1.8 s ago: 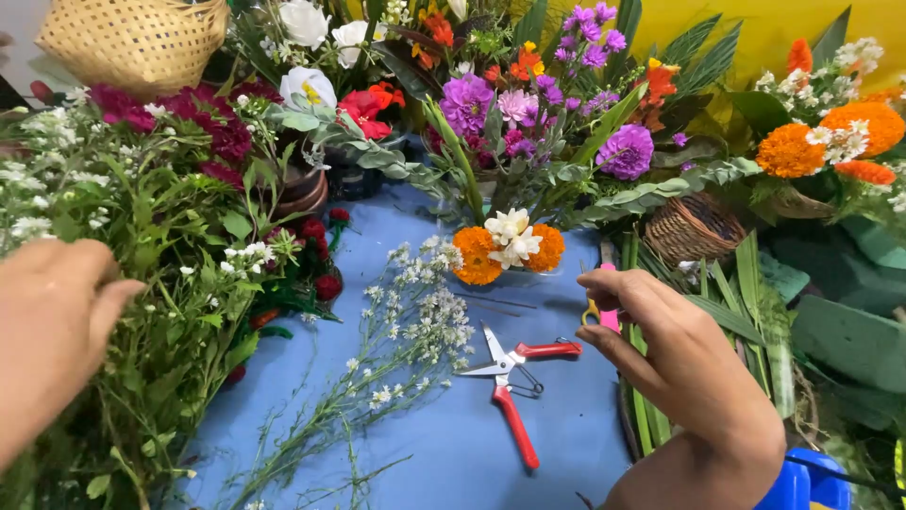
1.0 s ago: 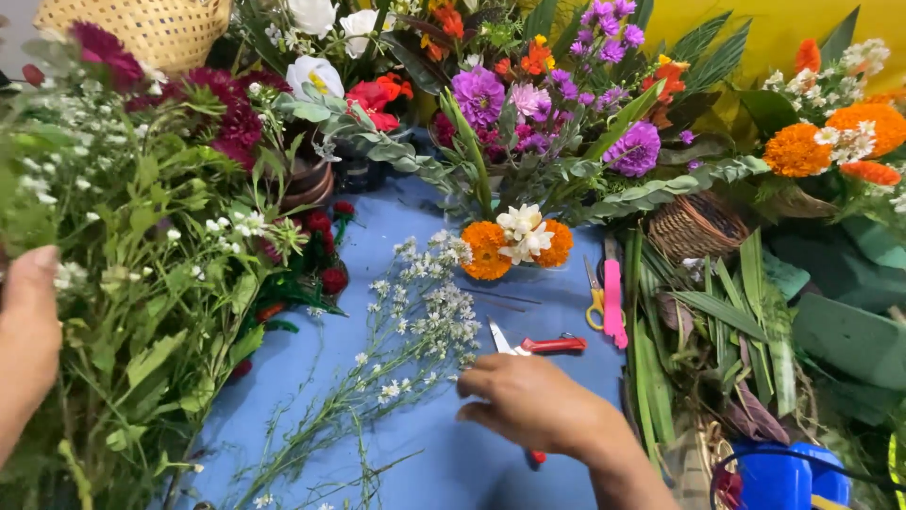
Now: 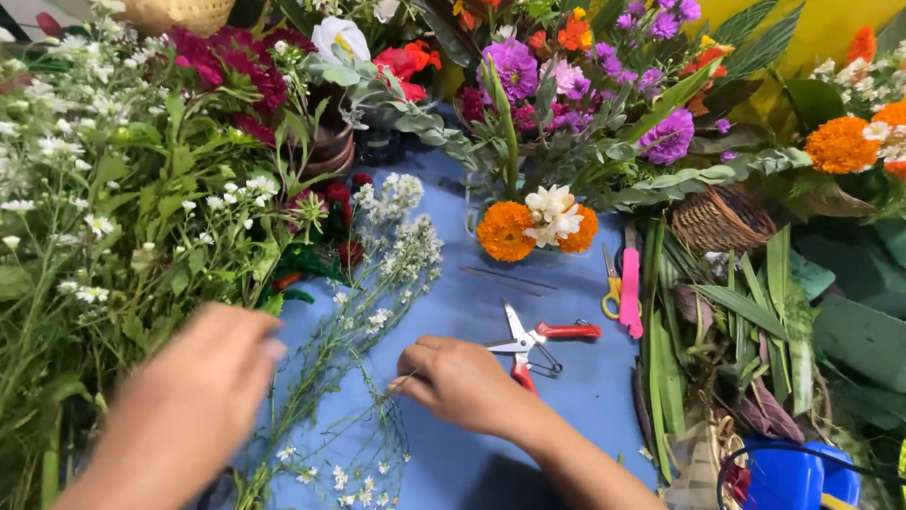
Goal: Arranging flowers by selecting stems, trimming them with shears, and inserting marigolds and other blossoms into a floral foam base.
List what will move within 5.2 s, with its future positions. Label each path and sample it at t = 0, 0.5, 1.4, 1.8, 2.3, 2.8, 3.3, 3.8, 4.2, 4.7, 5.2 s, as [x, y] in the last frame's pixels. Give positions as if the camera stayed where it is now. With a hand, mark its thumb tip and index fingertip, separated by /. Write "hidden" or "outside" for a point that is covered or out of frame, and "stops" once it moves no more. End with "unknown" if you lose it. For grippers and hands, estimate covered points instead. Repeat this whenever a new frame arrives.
red-handled shears: [528, 350] [528, 350] [528, 350] [527, 354] [530, 369] [532, 353] [551, 359] [485, 394] [414, 403] [395, 404] [393, 412]
long branching stem of tiny white flowers: [354, 319] [348, 303] [362, 303] [355, 303] [354, 302] [353, 307] [369, 306] [373, 307] [377, 300] [381, 302] [386, 305]
left hand: [276, 351]/[282, 324] [315, 356]/[312, 325] [288, 347]/[301, 339] [292, 357]/[304, 337] [298, 367]/[318, 347] [305, 378]/[315, 361] [325, 379]/[332, 357] [327, 359]/[345, 351] [339, 347]/[356, 333] [355, 357]/[344, 338] [361, 366]/[352, 352]
right hand: [394, 387]/[409, 379] [397, 356]/[391, 355] [462, 341]/[458, 316] [507, 395]/[546, 318] [519, 396]/[546, 330] [525, 375]/[547, 334] [552, 386]/[564, 337] [481, 424]/[458, 388] [408, 427]/[396, 412] [385, 425]/[372, 411] [377, 427]/[374, 423]

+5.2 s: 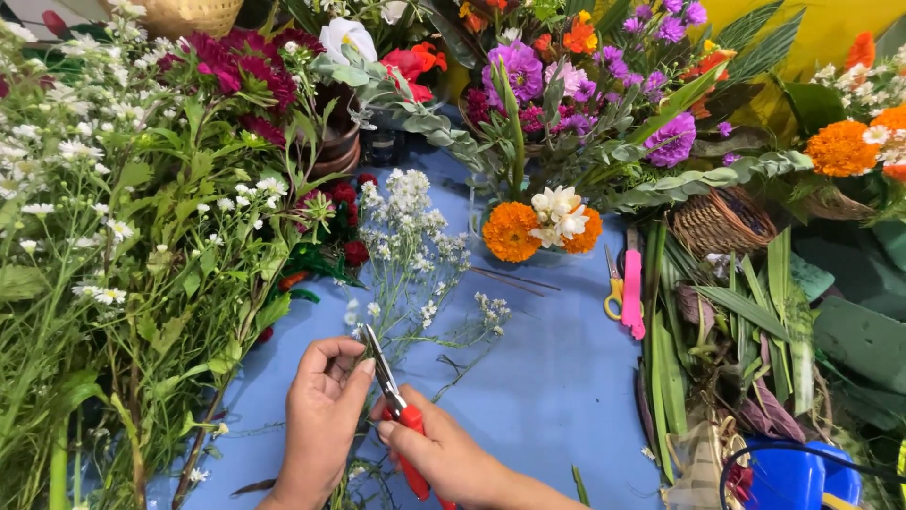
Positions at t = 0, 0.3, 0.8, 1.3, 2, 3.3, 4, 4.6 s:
red-handled shears: [401, 411] [402, 407] [431, 410] [567, 360] [576, 359] stops
long branching stem of tiny white flowers: [392, 305] [396, 305] [415, 281] stops
short sprig of white flowers: hidden hidden hidden hidden [494, 296] [794, 174] [669, 151] [664, 156]
left hand: [367, 365]/[358, 351] [371, 366]/[353, 343] [332, 351]/[342, 327] [396, 356]/[395, 325] [406, 429]/[418, 393] [428, 467]/[466, 415] [458, 320]/[462, 297] [465, 318]/[470, 297]
right hand: [384, 426]/[380, 422] [389, 430]/[387, 427] [421, 442]/[402, 416] [557, 371]/[580, 351] [483, 387]/[464, 351] [684, 195]/[673, 191] [603, 192]/[603, 189] [597, 192]/[603, 200]

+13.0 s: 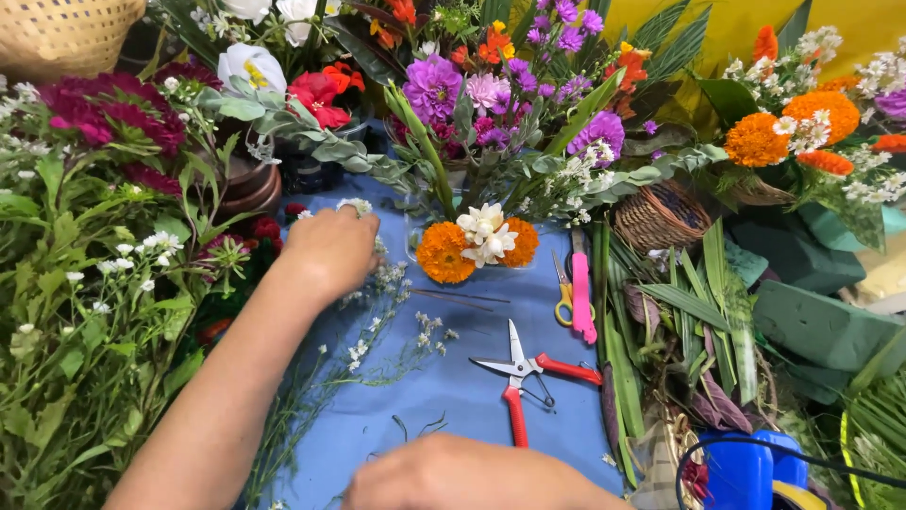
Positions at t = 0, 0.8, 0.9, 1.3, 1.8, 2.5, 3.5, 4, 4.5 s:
left hand: [378, 258]/[366, 231] [362, 209]/[365, 212] [364, 207]/[367, 210] [354, 201]/[356, 205] [353, 205]/[352, 204] [360, 207]/[356, 197] [351, 200]/[346, 191] [353, 201]/[351, 191] [357, 205]/[349, 193]
right hand: outside outside/[247, 496] outside/[265, 506] outside outside/[256, 476] [323, 479]/[307, 484] outside outside/[246, 498] [286, 476]/[271, 453]

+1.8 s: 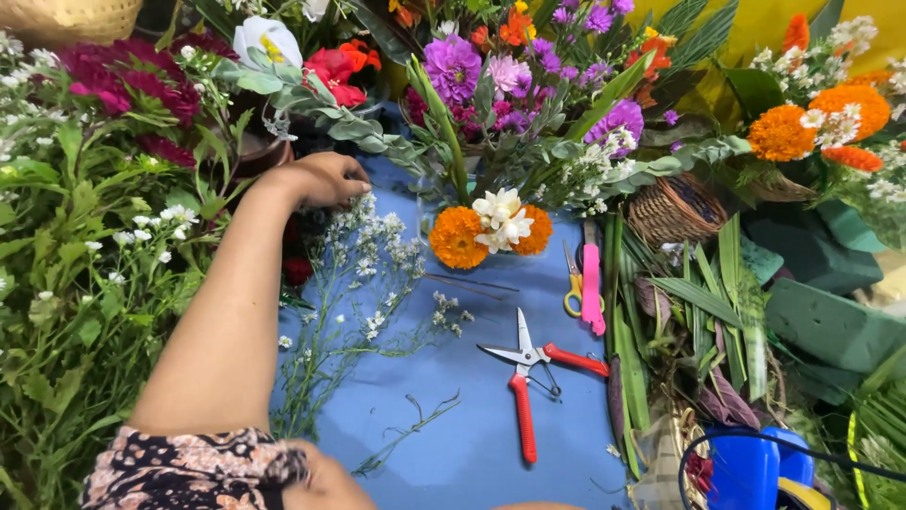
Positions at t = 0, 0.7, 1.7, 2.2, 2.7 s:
right hand: [274, 485]/[264, 450] [333, 457]/[317, 460] [288, 506]/outside outside/[256, 471] [297, 451]/[283, 428]

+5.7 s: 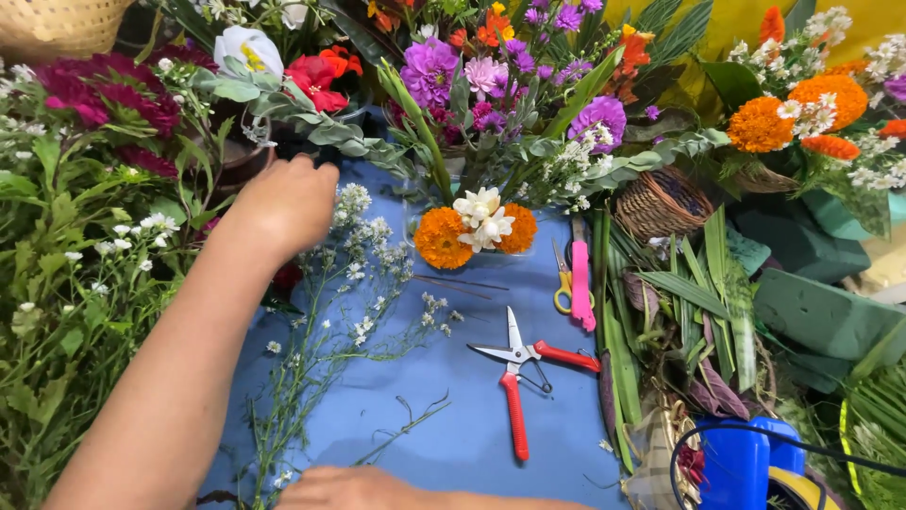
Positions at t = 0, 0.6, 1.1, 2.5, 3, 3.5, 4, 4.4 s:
long branching stem of tiny white flowers: [333, 323] [333, 323] [333, 323] [333, 323] [333, 323] [322, 326] [314, 315] [304, 302]
flower arrangement with marigolds in a foam base: [474, 211] [474, 211] [467, 209] [457, 207] [458, 206] [458, 206] [464, 199] [459, 197]
left hand: [303, 198]/[320, 196] [398, 268]/[403, 228] [399, 270]/[400, 220] [344, 269]/[338, 244] [332, 305]/[308, 312] [324, 313]/[312, 300] [319, 303]/[310, 275] [303, 277]/[298, 255]
right hand: outside [558, 247]/[557, 244] [521, 239]/[529, 226] [523, 235]/[519, 225] [528, 242]/[539, 231] [506, 258]/[525, 238] [489, 246]/[515, 246] [500, 266]/[522, 244]

